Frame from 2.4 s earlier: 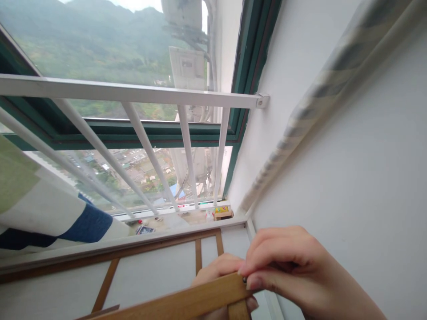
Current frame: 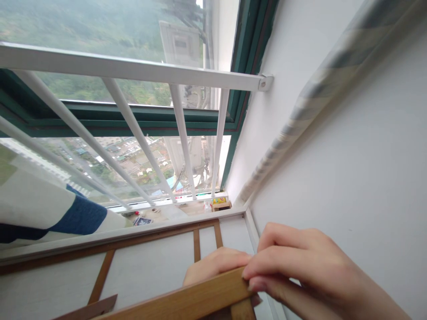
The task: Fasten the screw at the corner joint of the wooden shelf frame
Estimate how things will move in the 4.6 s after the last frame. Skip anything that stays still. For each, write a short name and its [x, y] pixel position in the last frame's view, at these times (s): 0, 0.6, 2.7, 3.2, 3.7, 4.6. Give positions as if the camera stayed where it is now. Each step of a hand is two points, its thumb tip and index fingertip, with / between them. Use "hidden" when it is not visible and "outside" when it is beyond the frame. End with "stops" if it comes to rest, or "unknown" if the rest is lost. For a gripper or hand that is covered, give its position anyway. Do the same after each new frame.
small metal screw: hidden [250, 272] [250, 272] [253, 270] [254, 264] [255, 265]
L-shaped metal hex key: hidden hidden hidden [266, 306] [264, 296] [267, 295]
left hand: [261, 295]/[256, 264] [252, 287]/[252, 258] [259, 310]/[255, 271] [257, 303]/[256, 270] [258, 310]/[257, 268] [256, 302]/[256, 264]
right hand: [259, 277]/[254, 295] [312, 269]/[288, 249] unknown

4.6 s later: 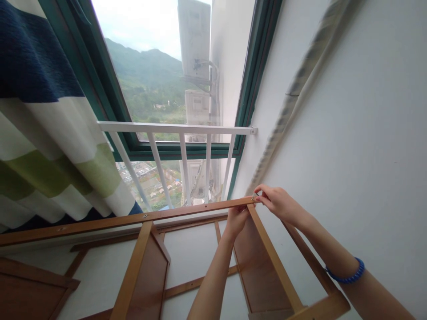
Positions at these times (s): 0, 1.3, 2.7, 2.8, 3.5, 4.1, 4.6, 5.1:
L-shaped metal hex key: [256, 196] [256, 197] [256, 197] [256, 197] [258, 201] [250, 203] [243, 190] [253, 194]
right hand: [259, 196]/[255, 195] [260, 196]/[255, 198] [259, 197]/[255, 198] [259, 197]/[255, 199] [257, 197]/[255, 202] [254, 201]/[252, 203] [250, 194]/[249, 197] [249, 191]/[249, 195]

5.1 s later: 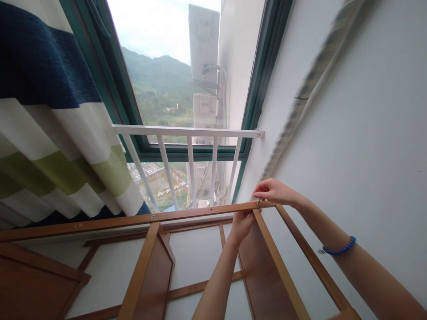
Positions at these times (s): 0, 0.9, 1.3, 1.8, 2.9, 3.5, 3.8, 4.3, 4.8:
L-shaped metal hex key: [259, 199] [267, 209] [261, 207] [251, 196] [260, 199] [267, 207] [261, 205] [250, 200] [259, 200]
right hand: [255, 195]/[255, 199] [262, 201]/[256, 201] [261, 202]/[258, 207] [257, 199]/[258, 202] [261, 198]/[259, 203] [261, 200]/[259, 203] [263, 201]/[256, 206] [255, 200]/[259, 205] [255, 196]/[257, 200]

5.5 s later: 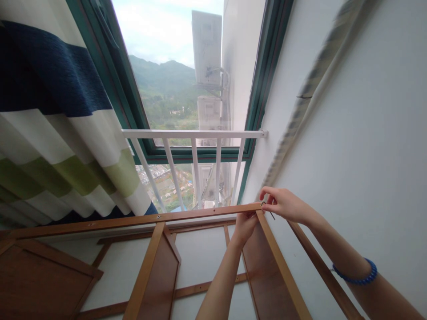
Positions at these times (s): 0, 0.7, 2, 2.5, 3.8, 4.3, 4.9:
L-shaped metal hex key: [269, 210] [252, 203] [267, 204] [258, 213] [266, 203] [265, 213] [253, 203]
right hand: [262, 205]/[260, 203] [256, 202]/[259, 206] [272, 211]/[265, 203] [263, 212]/[259, 217] [274, 206]/[271, 210] [270, 208]/[266, 214] [256, 205]/[255, 207]

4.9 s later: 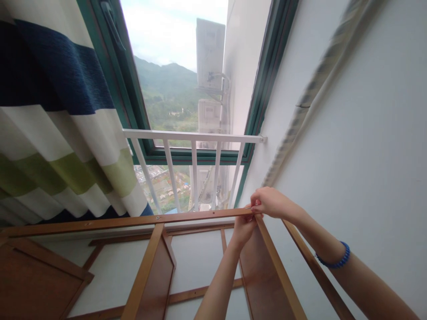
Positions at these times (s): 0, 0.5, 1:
L-shaped metal hex key: [252, 207] [252, 197] [263, 205]
right hand: [255, 209]/[254, 210] [255, 200]/[244, 193] [263, 200]/[265, 207]

